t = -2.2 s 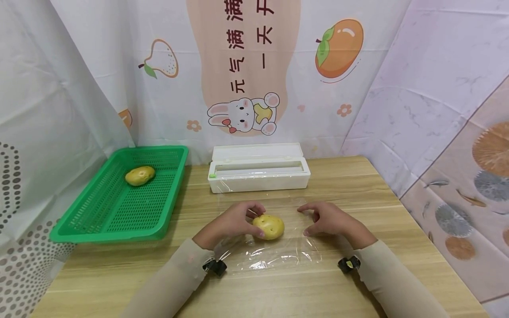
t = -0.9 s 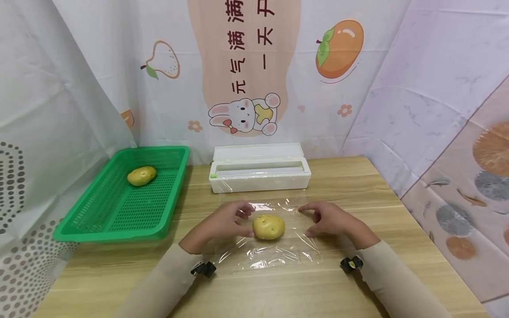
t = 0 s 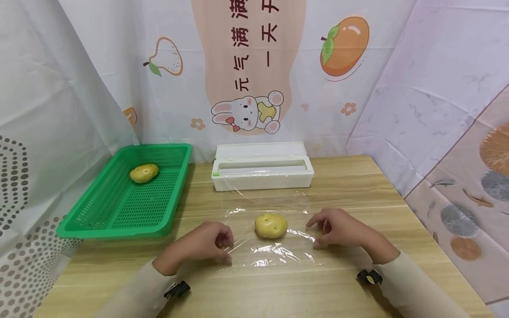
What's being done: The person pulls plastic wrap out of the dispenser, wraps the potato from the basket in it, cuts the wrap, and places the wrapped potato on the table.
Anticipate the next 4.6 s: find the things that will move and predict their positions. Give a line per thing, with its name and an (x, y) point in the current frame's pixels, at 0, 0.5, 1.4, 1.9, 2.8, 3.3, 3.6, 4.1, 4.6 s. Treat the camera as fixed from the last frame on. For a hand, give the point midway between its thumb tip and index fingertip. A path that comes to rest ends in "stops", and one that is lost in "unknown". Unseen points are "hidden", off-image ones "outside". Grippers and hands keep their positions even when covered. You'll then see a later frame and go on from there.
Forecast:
clear plastic wrap sheet: (270, 233) (270, 234) (270, 228) (270, 222) (269, 218) stops
left hand: (228, 256) (224, 269) (222, 261) (223, 247) (225, 235) (227, 228) stops
right hand: (311, 239) (314, 260) (315, 252) (316, 239) (312, 230) (311, 225) (309, 223) (306, 222) (304, 223)

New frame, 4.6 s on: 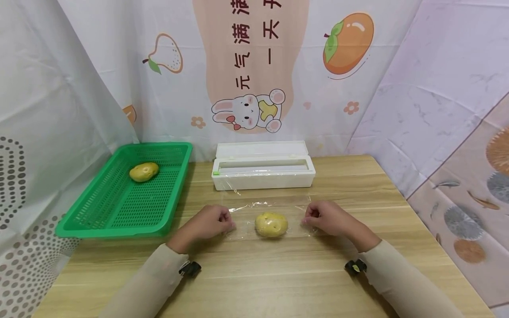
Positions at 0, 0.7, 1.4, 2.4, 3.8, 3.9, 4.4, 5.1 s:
left hand: (229, 228) (228, 231) (227, 229) (232, 225) (257, 225) stops
right hand: (305, 223) (305, 226) (306, 227) (298, 225) (281, 224) stops

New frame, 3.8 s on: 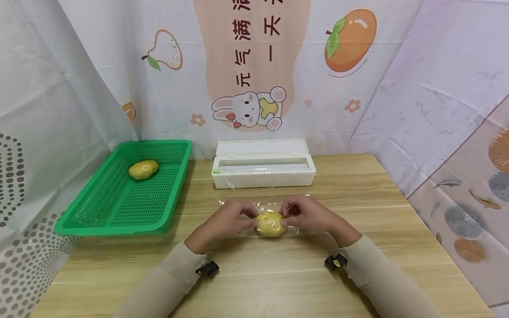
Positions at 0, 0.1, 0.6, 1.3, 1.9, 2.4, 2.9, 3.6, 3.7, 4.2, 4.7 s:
yellow potato: (270, 223) (270, 223) (270, 222) (269, 221) (270, 219) (269, 217) (269, 217) (269, 215) (269, 214) (269, 211) (268, 207)
clear plastic wrap sheet: (269, 216) (269, 216) (269, 215) (269, 214) (269, 212) (269, 210) (269, 210) (269, 209) (269, 208) (268, 206) (267, 202)
left hand: (257, 224) (257, 224) (255, 223) (256, 220) (253, 217) (257, 224) (257, 222) (257, 217) (257, 216) (255, 213) (248, 208)
right hand: (281, 223) (281, 223) (281, 223) (280, 220) (278, 222) (278, 222) (277, 221) (277, 217) (277, 215) (278, 210) (280, 206)

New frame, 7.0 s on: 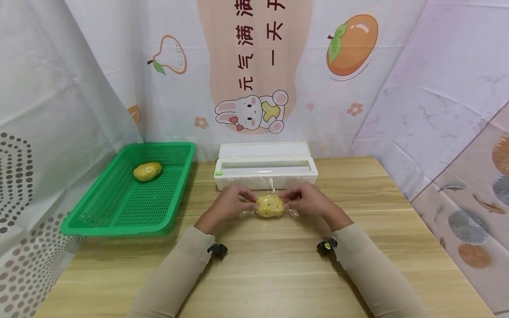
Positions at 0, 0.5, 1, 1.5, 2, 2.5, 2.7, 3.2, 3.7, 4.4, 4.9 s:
clear plastic wrap sheet: (270, 201) (268, 202) (267, 202) (238, 205) stops
left hand: (256, 207) (254, 206) (241, 190) (220, 172) stops
right hand: (281, 204) (281, 203) (280, 198) (264, 183) (233, 172) (222, 174) (220, 175) (218, 174) (212, 173) (217, 173) (219, 172)

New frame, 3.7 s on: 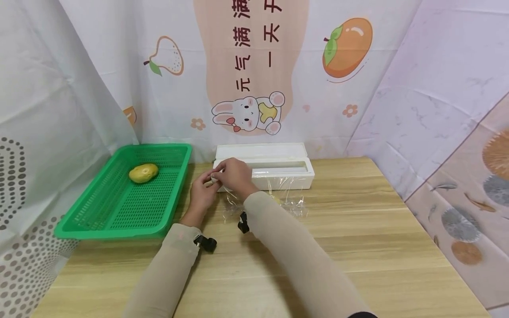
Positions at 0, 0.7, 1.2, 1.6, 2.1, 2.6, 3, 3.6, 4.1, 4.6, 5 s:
right hand: (210, 174) (215, 174) (216, 173) (217, 175) (221, 175) (230, 175) (239, 175) (249, 174) (257, 174) (263, 174) (274, 173)

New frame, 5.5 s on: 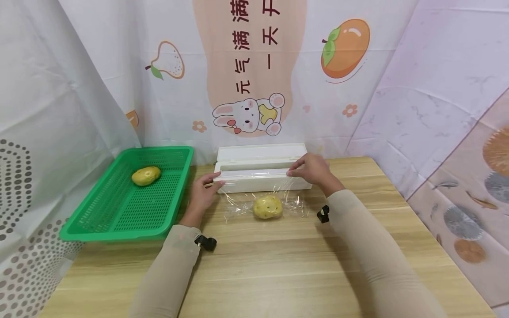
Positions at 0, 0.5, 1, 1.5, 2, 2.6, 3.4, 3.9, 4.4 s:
left hand: (219, 177) (219, 177) (219, 177) (219, 177) (220, 177) (220, 177) (219, 181) (217, 187) (218, 201)
right hand: (288, 173) (298, 173) (305, 172) (309, 173) (308, 171) (303, 177) (305, 183) (309, 191) (312, 198)

